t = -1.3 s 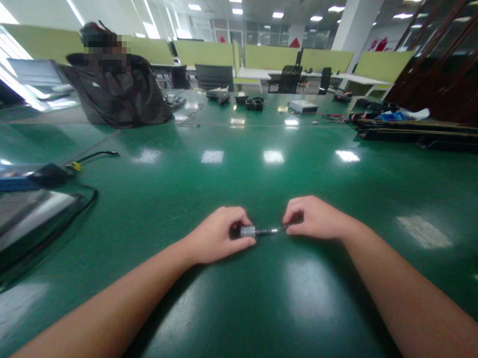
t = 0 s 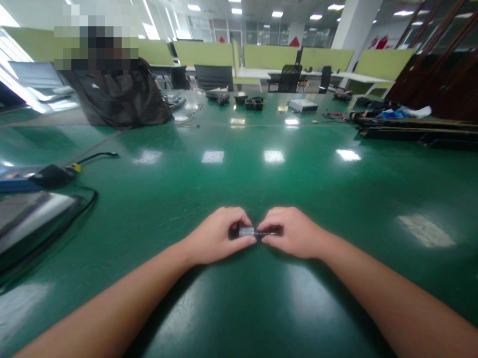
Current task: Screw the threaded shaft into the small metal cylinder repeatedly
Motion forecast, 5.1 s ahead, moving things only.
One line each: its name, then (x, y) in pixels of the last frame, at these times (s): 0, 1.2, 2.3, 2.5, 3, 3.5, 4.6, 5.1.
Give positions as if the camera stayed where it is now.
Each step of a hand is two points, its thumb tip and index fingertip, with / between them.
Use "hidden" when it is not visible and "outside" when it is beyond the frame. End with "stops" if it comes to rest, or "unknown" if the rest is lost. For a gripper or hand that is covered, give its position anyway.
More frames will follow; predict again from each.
small metal nut: (258, 233) (259, 234) (268, 234) (272, 233) (275, 232) (257, 235) stops
right hand: (264, 239)/(257, 237) (264, 239)/(258, 238) (272, 239)/(271, 236) (277, 238)/(274, 236) (277, 239)/(275, 235) (262, 240)/(256, 235) (262, 241)/(258, 239) (263, 243)/(262, 239)

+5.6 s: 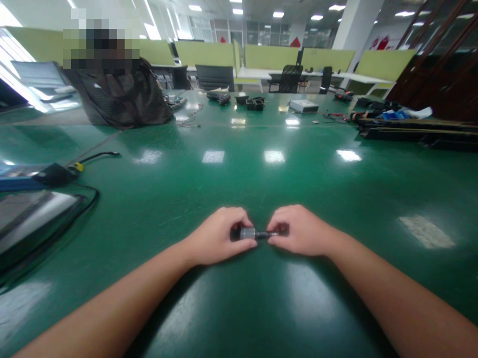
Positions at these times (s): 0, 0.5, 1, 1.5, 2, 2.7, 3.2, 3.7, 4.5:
small metal nut: (267, 235) (281, 232) (277, 233) (258, 233) (258, 234) (259, 235) (261, 234) (263, 235) (281, 230)
right hand: (272, 241)/(270, 239) (284, 239)/(282, 234) (279, 240)/(277, 235) (260, 238)/(261, 234) (262, 240)/(259, 237) (263, 240)/(260, 238) (265, 240)/(262, 238) (267, 240)/(264, 239) (285, 235)/(282, 233)

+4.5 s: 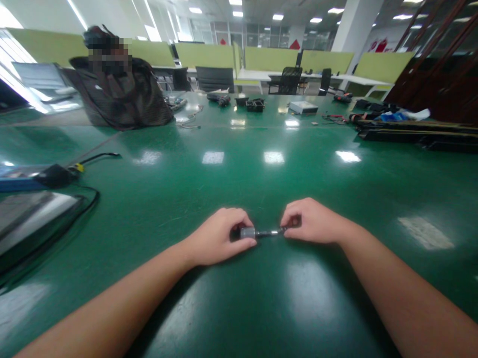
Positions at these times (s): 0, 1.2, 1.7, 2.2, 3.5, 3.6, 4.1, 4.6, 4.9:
small metal nut: (283, 230) (259, 232) (259, 233) (260, 233) (264, 234) (264, 234) (269, 234) (277, 233) (281, 232)
right hand: (287, 235)/(284, 232) (263, 238)/(261, 234) (264, 240)/(258, 236) (264, 239)/(259, 238) (269, 240)/(265, 238) (268, 241)/(265, 238) (274, 238)/(271, 236) (282, 236)/(279, 234) (285, 237)/(283, 233)

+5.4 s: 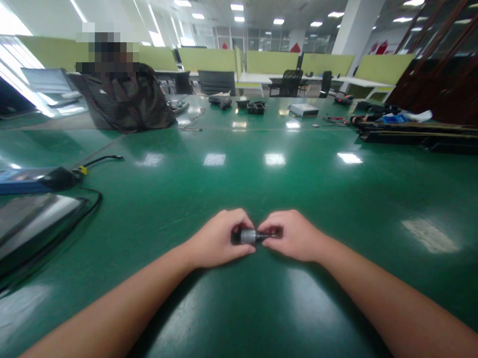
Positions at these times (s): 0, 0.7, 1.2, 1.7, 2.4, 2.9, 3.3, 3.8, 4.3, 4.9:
small metal nut: (259, 237) (258, 237) (259, 238) (259, 238) (265, 238) (271, 238) (281, 236) (258, 238) stops
right hand: (264, 244)/(257, 238) (260, 243)/(257, 242) (262, 244)/(259, 242) (263, 244)/(259, 242) (270, 244)/(265, 242) (277, 244)/(272, 243) (285, 243)/(281, 239) (261, 246)/(257, 241) (262, 248)/(259, 243) (263, 245)/(260, 243)

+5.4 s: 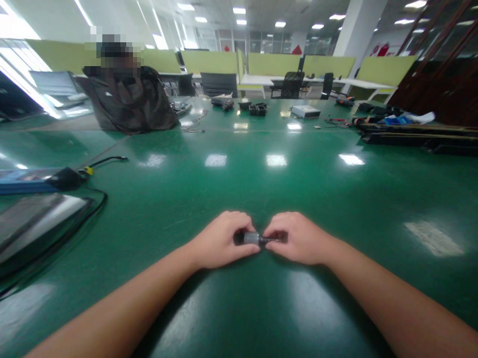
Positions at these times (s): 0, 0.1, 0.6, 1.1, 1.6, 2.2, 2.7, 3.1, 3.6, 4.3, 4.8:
small metal nut: (264, 240) (264, 240) (268, 240) (289, 237) (277, 239) (263, 238) (263, 240) (262, 239) (262, 239) (265, 239) (267, 239)
right hand: (268, 246)/(266, 244) (269, 246)/(266, 244) (273, 248)/(270, 245) (293, 242)/(290, 240) (280, 246)/(279, 243) (268, 246)/(263, 242) (268, 247)/(265, 244) (266, 246)/(261, 242) (267, 245)/(262, 243) (270, 245)/(265, 243) (273, 246)/(268, 244)

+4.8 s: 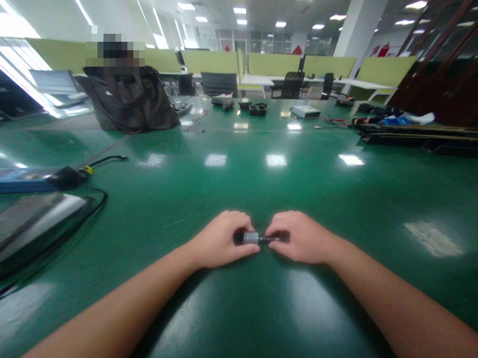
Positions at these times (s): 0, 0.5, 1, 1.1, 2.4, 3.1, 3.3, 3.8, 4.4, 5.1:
small metal nut: (267, 239) (284, 238) (280, 239) (274, 238) (264, 237) (267, 238) (268, 238) (271, 238) (274, 237) (283, 237)
right hand: (273, 245)/(268, 243) (288, 244)/(283, 241) (284, 247)/(280, 242) (276, 246)/(273, 239) (267, 243)/(263, 242) (272, 244)/(268, 242) (273, 244)/(269, 243) (275, 244)/(271, 242) (279, 242)/(274, 242) (288, 243)/(283, 240)

